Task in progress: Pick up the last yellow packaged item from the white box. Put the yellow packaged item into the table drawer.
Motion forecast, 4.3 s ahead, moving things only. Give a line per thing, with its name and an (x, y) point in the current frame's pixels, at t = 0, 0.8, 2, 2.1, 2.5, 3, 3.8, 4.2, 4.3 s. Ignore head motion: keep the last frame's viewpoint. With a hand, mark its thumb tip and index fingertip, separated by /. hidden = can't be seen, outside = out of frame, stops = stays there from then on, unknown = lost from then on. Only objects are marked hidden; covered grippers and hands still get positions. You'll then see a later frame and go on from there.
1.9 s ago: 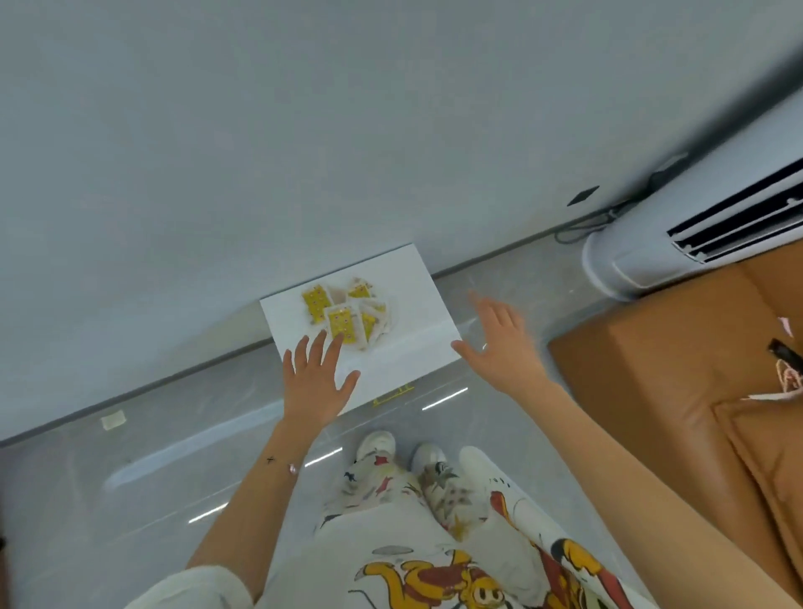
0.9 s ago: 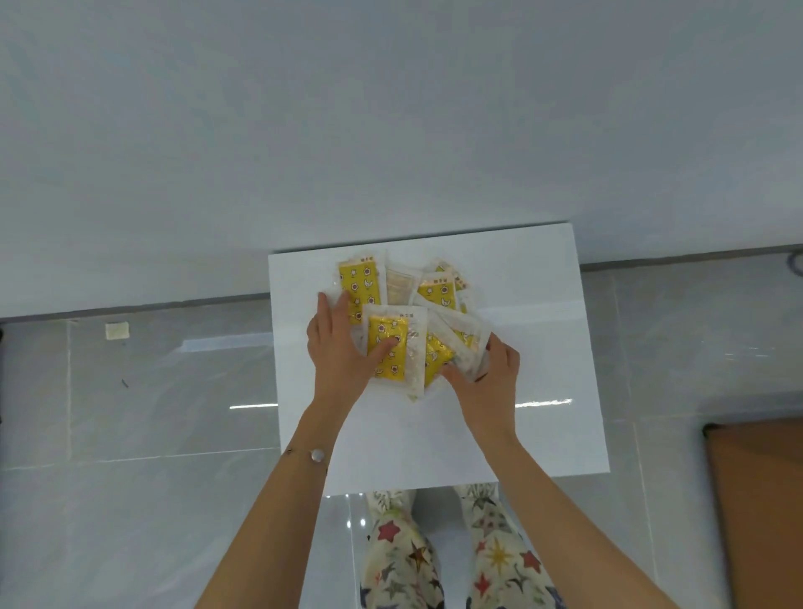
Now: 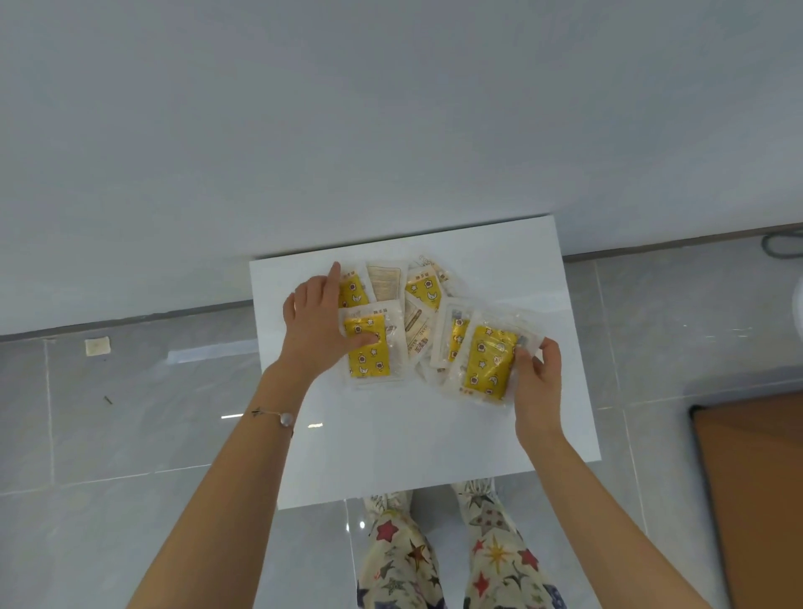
first bunch of yellow packets: (370, 342) (225, 459) hidden hidden hidden hidden outside outside outside
second bunch of yellow packets: (486, 357) (428, 374) hidden hidden hidden hidden outside outside outside
left hand: (377, 333)/(335, 265) (211, 448)/(182, 435) unknown
right hand: (522, 350)/(519, 347) (481, 335)/(474, 317) unknown

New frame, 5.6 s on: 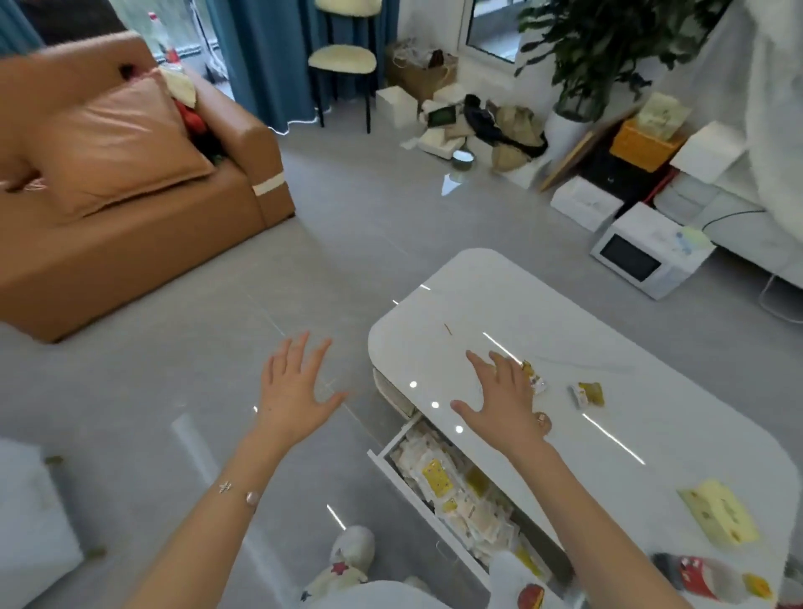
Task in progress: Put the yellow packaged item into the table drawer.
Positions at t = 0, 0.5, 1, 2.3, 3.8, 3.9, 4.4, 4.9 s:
left hand: (345, 389)/(327, 337) (110, 426)/(83, 388) outside outside outside outside outside outside
right hand: (453, 396)/(472, 349) (250, 363)/(252, 310) (30, 366)/(27, 316) outside outside outside outside outside

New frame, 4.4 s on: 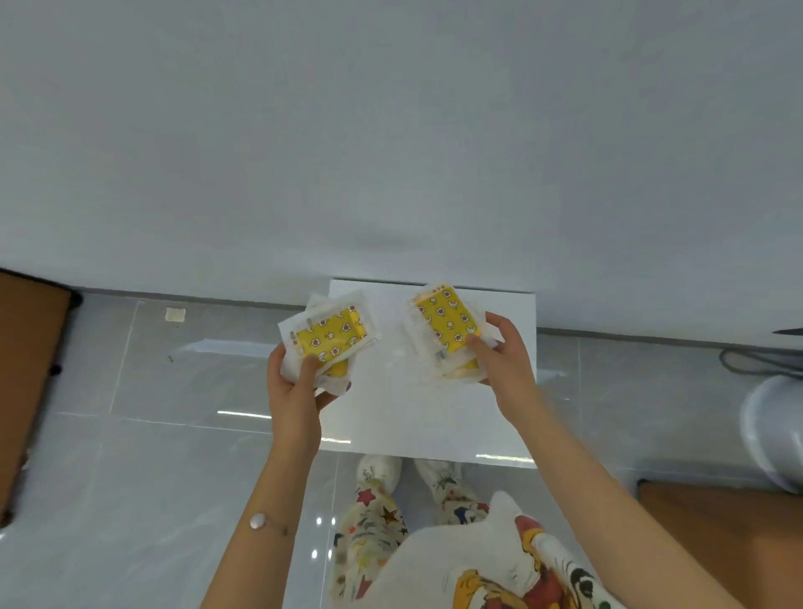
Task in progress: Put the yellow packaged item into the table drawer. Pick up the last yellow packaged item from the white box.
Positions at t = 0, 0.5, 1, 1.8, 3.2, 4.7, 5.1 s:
third bunch of yellow packets: (329, 339) (113, 513) outside outside outside outside outside
fourth bunch of yellow packets: (448, 325) (301, 377) outside outside outside outside outside
left hand: (314, 357)/(295, 338) (63, 590)/(0, 574) outside outside outside outside outside
right hand: (468, 336)/(479, 314) (332, 394)/(340, 337) outside outside outside outside outside

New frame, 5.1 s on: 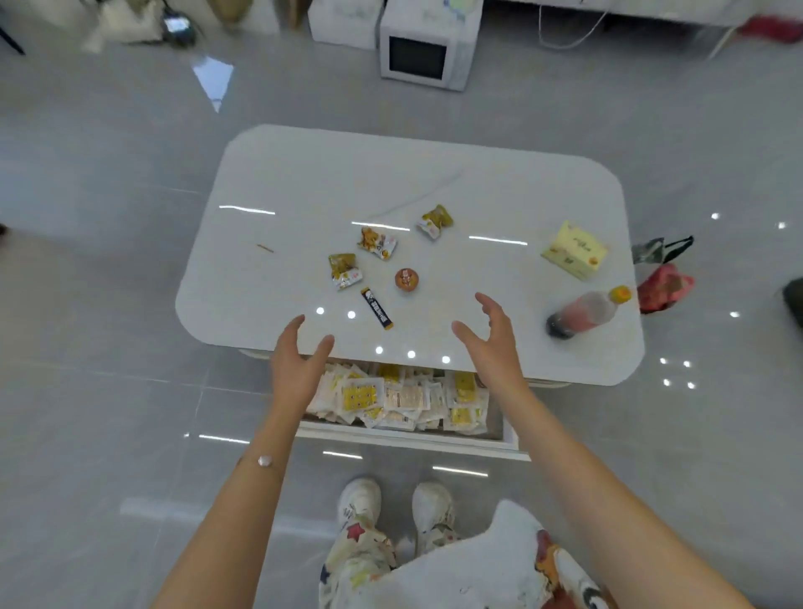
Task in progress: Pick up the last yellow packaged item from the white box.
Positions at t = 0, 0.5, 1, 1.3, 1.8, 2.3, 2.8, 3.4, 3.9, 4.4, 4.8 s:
left hand: (328, 335)/(302, 314) (119, 361)/(43, 321) outside outside unknown
right hand: (457, 319)/(475, 291) (275, 311)/(277, 240) outside outside outside unknown

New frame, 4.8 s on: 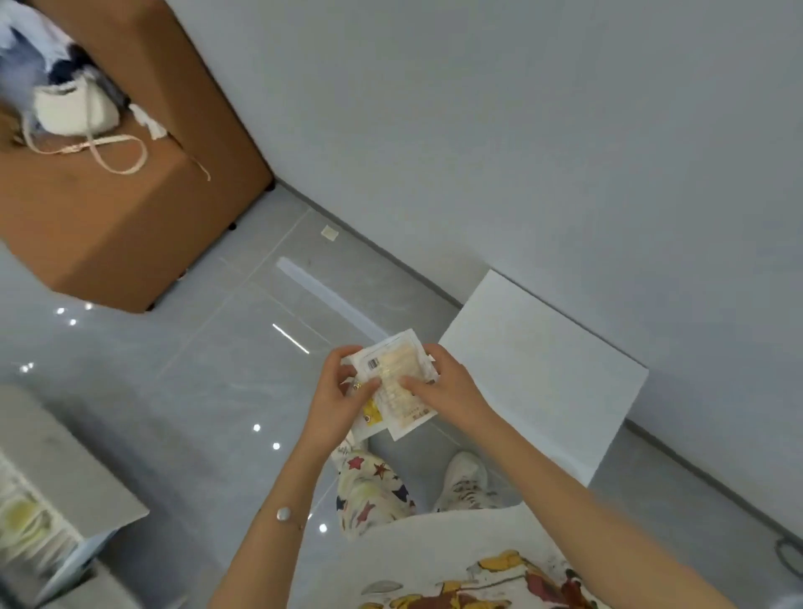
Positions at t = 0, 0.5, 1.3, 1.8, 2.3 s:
pair of yellow packets with printed white backs: (394, 384) (63, 412) outside outside outside
left hand: (378, 380)/(365, 357) (28, 418)/(3, 405) outside outside outside
right hand: (400, 377)/(408, 352) (60, 396)/(73, 366) outside outside outside

